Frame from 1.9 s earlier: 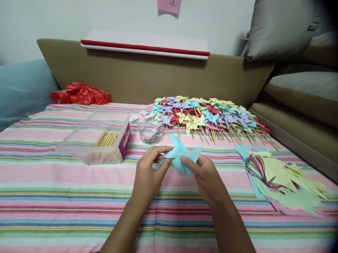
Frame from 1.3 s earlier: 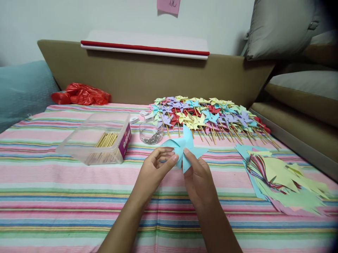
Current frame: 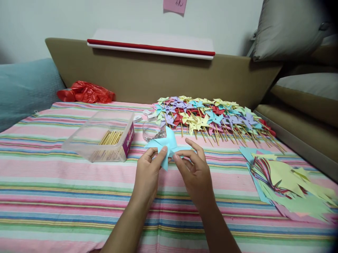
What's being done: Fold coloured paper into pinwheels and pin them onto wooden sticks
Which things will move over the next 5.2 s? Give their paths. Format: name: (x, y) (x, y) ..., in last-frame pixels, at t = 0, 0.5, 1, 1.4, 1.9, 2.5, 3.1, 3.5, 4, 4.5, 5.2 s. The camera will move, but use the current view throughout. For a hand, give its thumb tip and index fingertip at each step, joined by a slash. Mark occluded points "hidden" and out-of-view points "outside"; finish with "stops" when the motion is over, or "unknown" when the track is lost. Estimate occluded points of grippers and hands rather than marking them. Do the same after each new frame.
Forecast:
light blue paper pinwheel: (168, 147) (176, 149) (169, 146) (77, 129) (62, 139) (80, 139) (135, 131) (174, 143) (182, 146) (186, 147) (187, 148)
small metal pin: hidden hidden hidden hidden hidden hidden (164, 144) (173, 147) (183, 151) (185, 154) hidden
left hand: (169, 147)/(167, 151) (176, 151)/(172, 157) (168, 146)/(166, 152) (76, 130)/(70, 129) (58, 138)/(65, 133) (93, 147)/(90, 139) (133, 134)/(132, 149) (172, 144)/(169, 155) (181, 148)/(180, 152) (182, 152)/(185, 151) (185, 153)/(188, 150)
right hand: (176, 157)/(174, 158) (180, 153)/(181, 156) (189, 149)/(187, 150) (182, 142)/(181, 145) (158, 131)/(154, 134) (157, 135)/(156, 137) (163, 141)/(165, 146) (179, 153)/(177, 155) (188, 152)/(184, 155) (192, 155)/(187, 158) (190, 153)/(188, 155)

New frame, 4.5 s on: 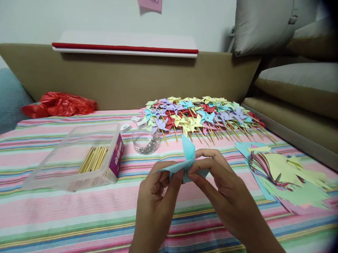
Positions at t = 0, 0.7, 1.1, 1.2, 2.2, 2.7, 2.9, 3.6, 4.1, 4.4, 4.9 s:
light blue paper pinwheel: (186, 164) (187, 164) (188, 164) (190, 164) (189, 184) (190, 186) (189, 184) (210, 162) (201, 164) (201, 164) (218, 189)
left hand: (182, 170)/(185, 168) (186, 171)/(188, 166) (186, 171)/(189, 168) (186, 172)/(189, 168) (178, 183)/(190, 179) (179, 181)/(185, 178) (177, 180)/(185, 178) (29, 169)/(47, 164) unknown
right hand: (194, 173)/(190, 179) (191, 170)/(189, 173) (191, 169)/(194, 151) (190, 170)/(187, 160) (192, 177)/(191, 175) (195, 179)/(194, 177) (194, 178)/(192, 177) (211, 165)/(202, 158) (201, 167)/(195, 160) (201, 165)/(195, 157) (217, 183)/(210, 184)

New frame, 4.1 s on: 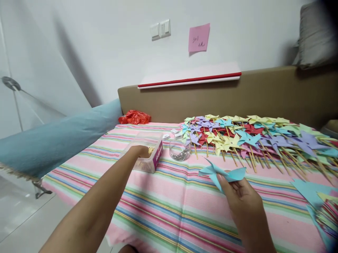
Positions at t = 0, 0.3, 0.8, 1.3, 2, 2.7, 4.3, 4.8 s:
light blue paper pinwheel: (220, 174) (221, 175) (220, 188) (208, 203) (209, 201) (196, 173) outside (325, 129)
wooden stick: hidden hidden (189, 174) (198, 187) (200, 189) (187, 190) outside outside
right hand: (217, 175)/(217, 171) (219, 174)/(218, 169) (219, 182)/(217, 184) (213, 194)/(210, 194) (212, 194)/(211, 195) (202, 174)/(200, 168) outside outside

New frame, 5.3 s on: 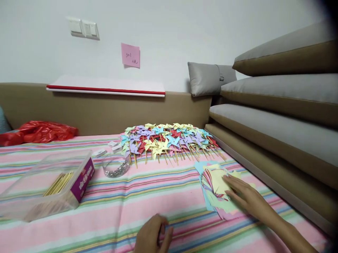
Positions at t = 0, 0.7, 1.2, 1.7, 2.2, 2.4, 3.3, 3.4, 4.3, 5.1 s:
pale yellow pinwheel paper: (221, 181) (219, 187) (215, 191) (210, 201) (213, 196) (214, 200) (122, 205) (122, 206) (129, 209) (133, 216)
left hand: (170, 227)/(167, 229) (173, 231)/(168, 235) (173, 243)/(172, 241) (135, 249)/(137, 244) outside outside/(146, 252) (118, 210)/(123, 200) (116, 211)/(121, 200) (125, 221)/(128, 214) (130, 226)/(134, 207)
right hand: (226, 193)/(221, 179) (223, 200)/(222, 189) (215, 207)/(214, 190) (208, 199)/(211, 186) (214, 218)/(215, 208) (212, 214)/(212, 208) (137, 225)/(136, 204) (134, 233)/(130, 219) (133, 219)/(135, 220) (134, 217)/(136, 209)

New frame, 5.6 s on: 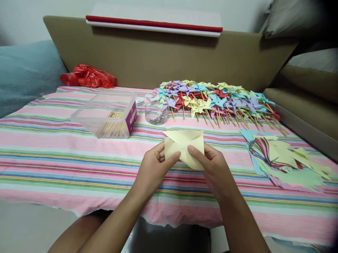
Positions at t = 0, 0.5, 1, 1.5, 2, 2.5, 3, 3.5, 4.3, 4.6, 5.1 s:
pale yellow pinwheel paper: (184, 147) (184, 149) (185, 151) (187, 143) (178, 144) (170, 140) (178, 143) (178, 143) (180, 145) (186, 155) (194, 145)
left hand: (184, 151)/(182, 142) (184, 154)/(184, 141) (183, 154)/(184, 143) (187, 151)/(182, 148) (176, 144)/(174, 150) (169, 141)/(168, 147) (178, 146)/(177, 154) (179, 148)/(177, 151) (180, 151)/(172, 162) (182, 158)/(178, 166) (184, 150)/(178, 143)
right hand: (189, 145)/(185, 143) (186, 148)/(183, 145) (184, 149)/(182, 146) (189, 142)/(185, 135) (186, 144)/(183, 139) (177, 156)/(175, 155) (183, 149)/(184, 151) (181, 148)/(183, 152) (182, 151)/(191, 137) (184, 156)/(179, 149) (195, 143)/(190, 137)

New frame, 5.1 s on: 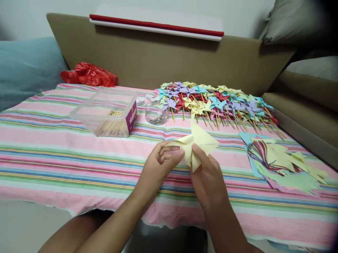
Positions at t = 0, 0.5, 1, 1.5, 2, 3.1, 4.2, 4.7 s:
pale yellow pinwheel paper: (194, 145) (185, 148) (168, 143) (174, 144) (179, 146) (184, 155) (177, 146) (169, 143)
left hand: (184, 150)/(179, 143) (182, 148)/(180, 156) (167, 138)/(167, 145) (172, 143)/(170, 154) (177, 145)/(175, 157) (182, 154)/(174, 164) (175, 145)/(173, 155) (170, 142)/(166, 153)
right hand: (195, 143)/(190, 138) (183, 148)/(180, 145) (175, 161)/(174, 144) (182, 152)/(178, 156) (181, 152)/(182, 155) (184, 155)/(181, 149) (183, 148)/(181, 146) (175, 157)/(174, 156)

